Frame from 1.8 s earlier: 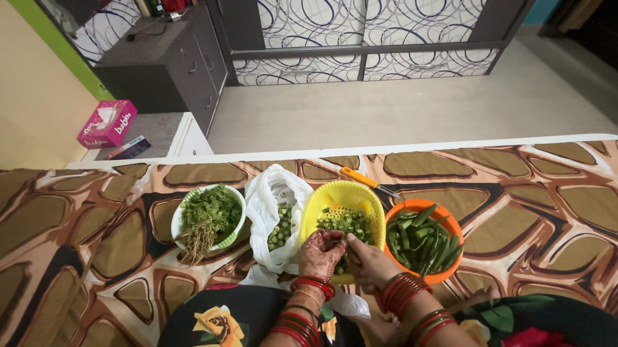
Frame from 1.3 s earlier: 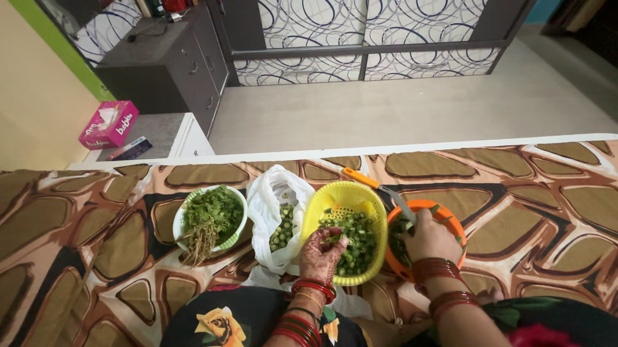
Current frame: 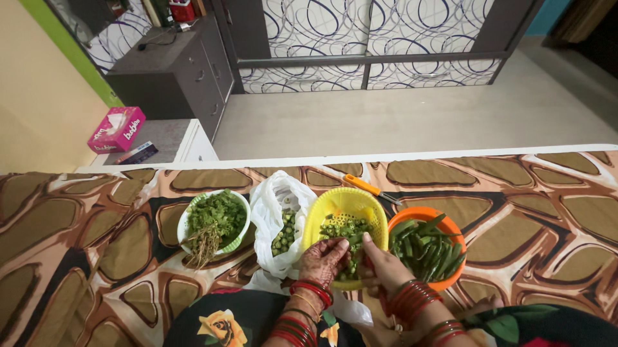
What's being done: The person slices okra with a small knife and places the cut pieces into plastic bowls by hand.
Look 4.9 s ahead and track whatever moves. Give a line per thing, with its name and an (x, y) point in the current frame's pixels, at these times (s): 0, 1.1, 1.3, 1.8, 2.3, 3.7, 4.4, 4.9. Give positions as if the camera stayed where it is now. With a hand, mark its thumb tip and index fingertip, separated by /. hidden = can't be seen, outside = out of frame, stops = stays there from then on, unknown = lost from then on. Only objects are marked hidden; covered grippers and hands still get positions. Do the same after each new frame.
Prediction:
small red-handled knife: (367, 258) (362, 257) (357, 260) (397, 230) (410, 214) (364, 255) (357, 258) (356, 258)
green okra pod: (351, 242) (352, 245) (350, 244) (339, 244) hidden hidden hidden hidden
right hand: (366, 237)/(362, 261) (362, 237)/(367, 264) (358, 241)/(365, 268) (391, 227)/(403, 241) (399, 225)/(412, 233) (366, 236)/(372, 263) (357, 240)/(364, 265) (357, 241)/(366, 267)

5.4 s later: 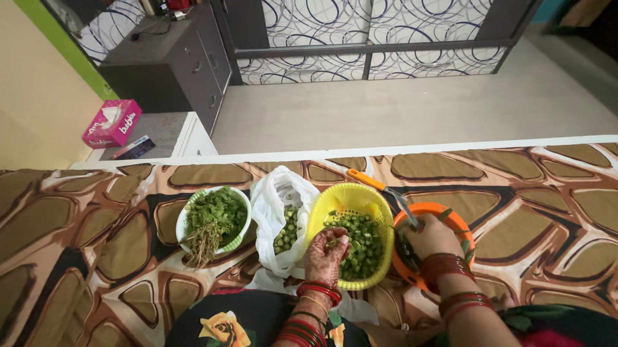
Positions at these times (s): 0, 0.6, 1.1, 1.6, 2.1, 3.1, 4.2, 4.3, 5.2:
small red-handled knife: (410, 216) (414, 210) (386, 233) (370, 256) (366, 256) (380, 224) (395, 231) (388, 236) (367, 252)
green okra pod: hidden (409, 229) (358, 238) (357, 240) (356, 241) hidden hidden hidden hidden
left hand: (345, 239)/(342, 233) (344, 238)/(342, 232) (348, 240)/(349, 235) (348, 242)/(349, 238) (349, 242)/(342, 240) (354, 260)/(360, 246) (348, 238)/(349, 238) (346, 240)/(346, 237) (350, 239)/(341, 239)
right hand: (402, 230)/(419, 228) (405, 228)/(418, 224) (379, 232)/(376, 240) (369, 234)/(378, 261) (367, 237)/(375, 264) (382, 223)/(394, 244) (375, 232)/(373, 228) (372, 238)/(373, 235) (366, 232)/(372, 257)

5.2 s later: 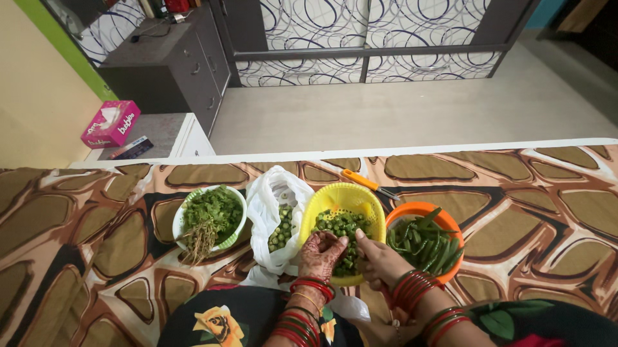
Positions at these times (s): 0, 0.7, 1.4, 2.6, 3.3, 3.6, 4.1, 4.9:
right hand: (358, 232)/(364, 256) (352, 237)/(361, 261) (438, 250)/(455, 242) (367, 228)/(370, 254) (361, 231)/(373, 256) (357, 231)/(367, 259) stops

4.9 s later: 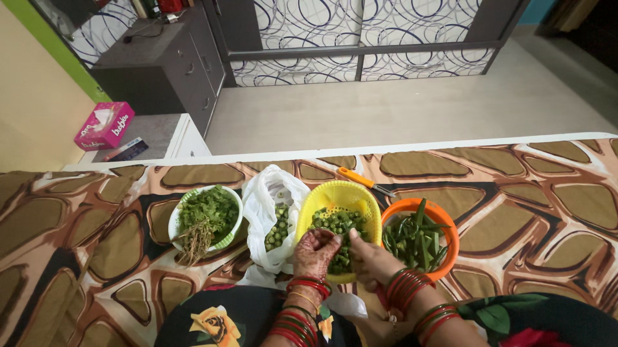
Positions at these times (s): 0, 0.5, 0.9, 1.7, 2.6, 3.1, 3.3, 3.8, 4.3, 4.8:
small red-handled knife: (353, 252) (350, 253) (347, 255) (421, 213) (361, 243) (356, 247) (355, 248) (353, 249) (348, 254) (347, 255)
right hand: (353, 231)/(363, 257) (348, 234)/(358, 259) (348, 236)/(356, 261) (410, 233)/(428, 231) (361, 224)/(366, 248) (354, 229)/(361, 253) (355, 228)/(363, 254) (354, 229)/(362, 256) (348, 235)/(356, 262) (347, 235)/(354, 263)

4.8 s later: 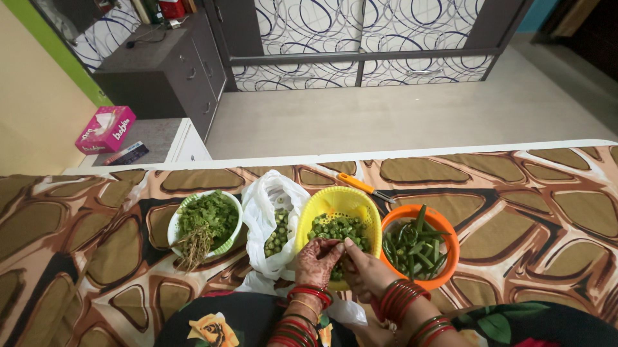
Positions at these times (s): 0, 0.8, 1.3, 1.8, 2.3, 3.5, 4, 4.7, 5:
small red-handled knife: (348, 261) (423, 223) (415, 209) (379, 235) (355, 247) (348, 252) (347, 254) (419, 233) (416, 234)
green okra pod: hidden hidden (387, 225) (348, 240) (342, 235) (342, 237) (341, 240) hidden hidden
left hand: (341, 246)/(337, 243) (328, 238)/(322, 232) (338, 245)/(337, 237) (331, 243)/(330, 243) (326, 239)/(326, 238) (336, 239)/(336, 237) (339, 241)/(338, 238) stops
right hand: (348, 241)/(355, 270) (423, 244)/(427, 239) (398, 224)/(409, 219) (360, 242)/(364, 235) (358, 229)/(359, 256) (348, 233)/(348, 256) (346, 234)/(351, 260) (414, 248)/(424, 242) (421, 247)/(427, 246)

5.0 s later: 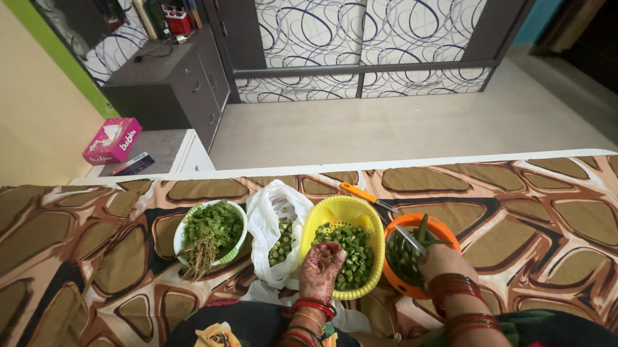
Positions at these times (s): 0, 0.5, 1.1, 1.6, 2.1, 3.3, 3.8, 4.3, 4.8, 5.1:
small red-handled knife: (418, 246) (419, 227) (380, 244) (359, 263) (356, 265) (392, 241) (400, 228) (358, 267) (352, 269) (353, 269)
green okra pod: hidden (414, 245) (351, 248) (348, 251) (347, 253) hidden hidden hidden hidden hidden
green okra pod: hidden hidden hidden hidden hidden hidden (382, 242) (347, 253) stops
right hand: (423, 259)/(429, 258) (412, 252)/(428, 248) (358, 244)/(358, 240) (361, 245)/(358, 266) (355, 246)/(360, 271) (383, 242)/(388, 257) (385, 246)/(396, 239) (356, 248)/(353, 266) (354, 251)/(357, 275) (354, 250)/(359, 276)

